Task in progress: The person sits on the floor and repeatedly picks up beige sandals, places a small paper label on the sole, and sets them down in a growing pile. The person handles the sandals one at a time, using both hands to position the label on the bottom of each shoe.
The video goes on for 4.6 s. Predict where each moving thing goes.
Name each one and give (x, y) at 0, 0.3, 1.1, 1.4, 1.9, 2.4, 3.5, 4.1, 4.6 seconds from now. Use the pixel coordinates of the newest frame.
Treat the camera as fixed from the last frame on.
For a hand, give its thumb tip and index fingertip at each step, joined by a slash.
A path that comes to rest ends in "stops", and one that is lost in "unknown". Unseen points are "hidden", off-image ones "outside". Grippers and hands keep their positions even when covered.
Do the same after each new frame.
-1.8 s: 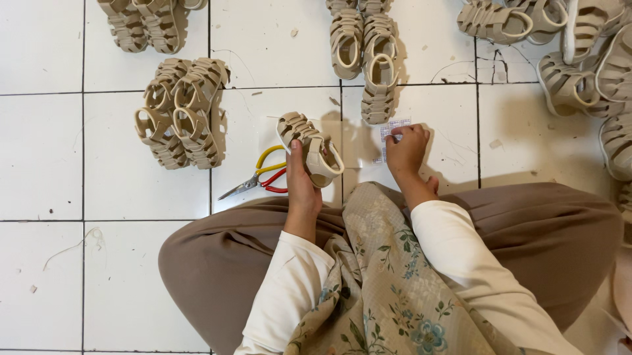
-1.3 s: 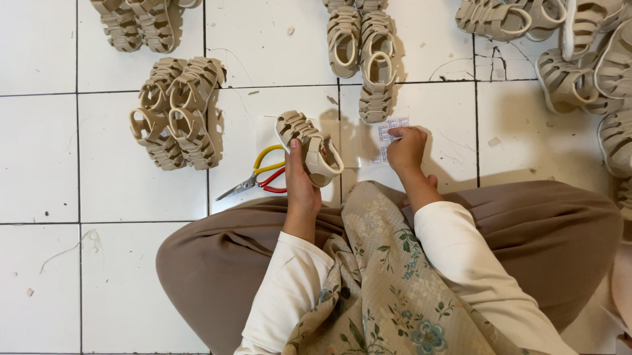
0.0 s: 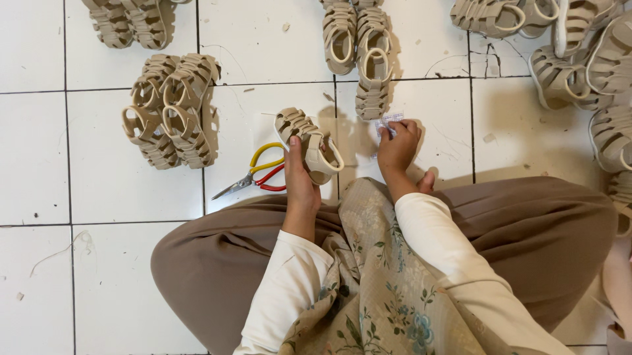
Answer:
beige strappy sandal: (309, 145) (308, 145) (309, 145) (310, 144) (310, 140) (323, 144) (316, 142) (302, 147) (154, 136)
left hand: (292, 140)/(301, 129) (290, 139)/(300, 129) (291, 139)/(300, 129) (292, 139)/(302, 128) (276, 139)/(321, 121) (290, 138)/(329, 127) (283, 140)/(327, 129) (263, 146)/(295, 133) (111, 148)/(141, 121)
right hand: (380, 130)/(387, 127) (382, 130)/(386, 130) (384, 131)/(386, 130) (380, 134)/(384, 132) (367, 145)/(365, 136) (344, 152)/(330, 139) (342, 151)/(328, 150) (314, 166)/(302, 146) (162, 152)/(152, 134)

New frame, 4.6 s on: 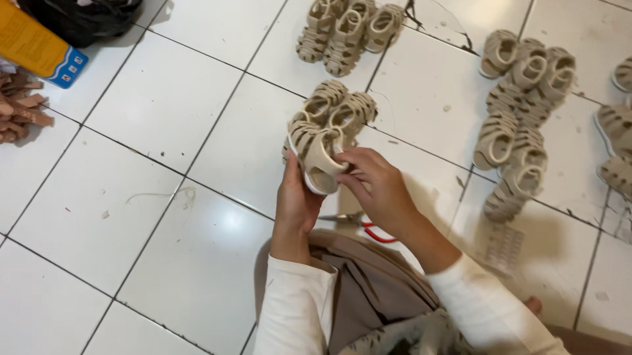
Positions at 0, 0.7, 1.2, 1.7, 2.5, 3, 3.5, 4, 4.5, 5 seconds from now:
beige strappy sandal: (316, 156) (290, 91) (290, 96) stops
beige strappy sandal: hidden hidden hidden outside outside outside (475, 222) (496, 217) (496, 222) (495, 252)
sheet of small printed labels: (503, 247) (503, 247) (503, 247) (503, 247) (503, 247) (503, 247) (492, 249) (485, 248) (490, 251) (505, 248)
left hand: (287, 152)/(317, 140) (270, 146)/(276, 134) (338, 164)/(346, 158) outside outside (604, 336)/(589, 305) (458, 233)/(422, 189) (471, 238)/(441, 184) (475, 233)/(449, 195) (445, 221)/(482, 233)
right hand: (338, 181)/(339, 162) (280, 104)/(284, 100) (590, 272)/(592, 264) outside outside outside/(604, 260) (504, 251)/(504, 245) (492, 254)/(497, 248) (507, 254)/(514, 244) (512, 275)/(508, 261)

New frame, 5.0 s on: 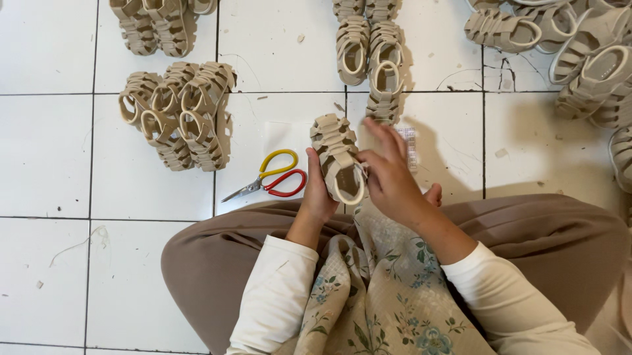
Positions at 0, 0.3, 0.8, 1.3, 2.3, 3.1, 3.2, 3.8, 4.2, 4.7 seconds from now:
beige strappy sandal: (338, 159) (339, 161) (336, 161) (335, 160) (124, 157) (128, 140) stops
left hand: (306, 149)/(350, 143) (308, 150)/(355, 147) (304, 150)/(354, 147) (303, 147)/(345, 142) (106, 188)/(80, 201) (100, 197)/(89, 196) (99, 197)/(88, 196) (101, 199)/(85, 194) (102, 200)/(87, 194) (111, 191)/(97, 184)
right hand: (371, 171)/(359, 160) (365, 166)/(354, 156) (368, 173)/(352, 160) (355, 178)/(332, 168) (126, 156)/(129, 149) (164, 134)/(167, 125) (159, 133)/(165, 125) (193, 138)/(199, 118) (184, 148)/(198, 133) (237, 139)/(239, 122)

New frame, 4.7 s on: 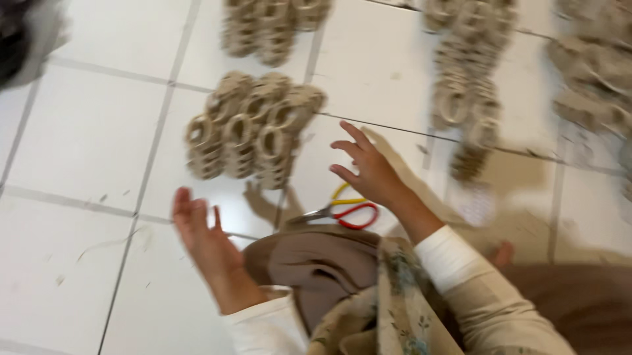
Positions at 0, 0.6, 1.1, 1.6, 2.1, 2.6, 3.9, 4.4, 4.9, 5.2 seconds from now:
beige strappy sandal: hidden outside outside (541, 192) (413, 160) (386, 151) (407, 154) (402, 163) (406, 168) (408, 167)
beige strappy sandal: hidden outside outside outside (598, 243) (615, 253) outside stops
left hand: (199, 204)/(181, 192) (271, 165)/(256, 146) (349, 201)/(337, 181) (456, 238)/(441, 208) (420, 181)/(383, 160) (397, 172)/(354, 153) (401, 171)/(377, 159) (395, 177)/(373, 164) stops
right hand: (338, 172)/(340, 154) outside outside (568, 237)/(557, 227) (558, 230)/(566, 206) (569, 221)/(587, 218) (479, 203)/(489, 191) (483, 200)/(492, 189) stops

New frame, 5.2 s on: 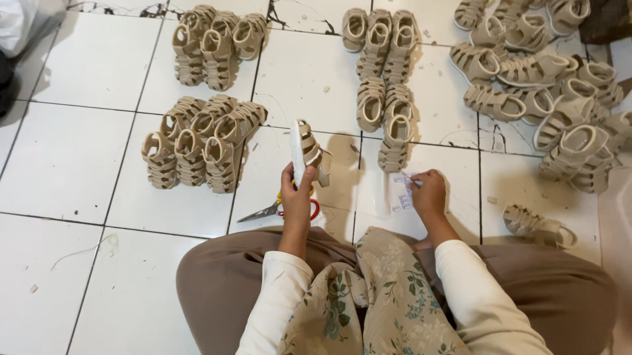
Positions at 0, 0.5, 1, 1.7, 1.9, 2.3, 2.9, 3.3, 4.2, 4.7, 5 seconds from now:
beige strappy sandal: (307, 153) (310, 151) (312, 148) (315, 146) (315, 147) (318, 147) (314, 149) (314, 151) (314, 155) (324, 155) (332, 160)
left hand: (309, 168)/(298, 162) (313, 166)/(301, 160) (315, 164)/(304, 158) (319, 162)/(307, 155) (319, 161)/(307, 155) (322, 161)/(309, 155) (317, 164)/(305, 157) (314, 167)/(301, 160) (314, 170)/(300, 163) (320, 173)/(315, 161) (320, 174)/(325, 158)

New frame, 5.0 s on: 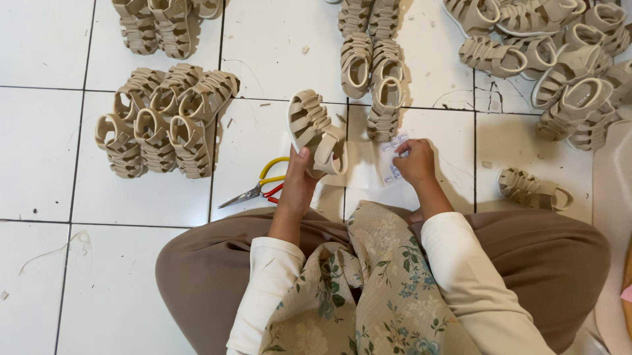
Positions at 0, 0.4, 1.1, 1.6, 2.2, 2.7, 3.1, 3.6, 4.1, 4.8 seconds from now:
beige strappy sandal: (317, 133) (318, 143) (339, 153) (340, 153) (335, 151) (331, 148) (337, 151) (337, 151) (335, 133) (333, 131)
left hand: (305, 149)/(309, 131) (289, 145)/(323, 136) (310, 151)/(342, 146) (309, 152)/(342, 147) (307, 149)/(337, 144) (304, 147)/(338, 145) (310, 147)/(340, 144) (311, 147)/(339, 142) (341, 158)/(306, 125) (340, 156)/(308, 127)
right hand: (395, 159)/(398, 152) (388, 159)/(386, 151) (362, 168)/(344, 145) (361, 167)/(346, 145) (362, 164)/(341, 151) (358, 168)/(331, 155) (351, 175)/(329, 161) (352, 173)/(331, 160) (360, 155)/(356, 133) (358, 153)/(348, 136)

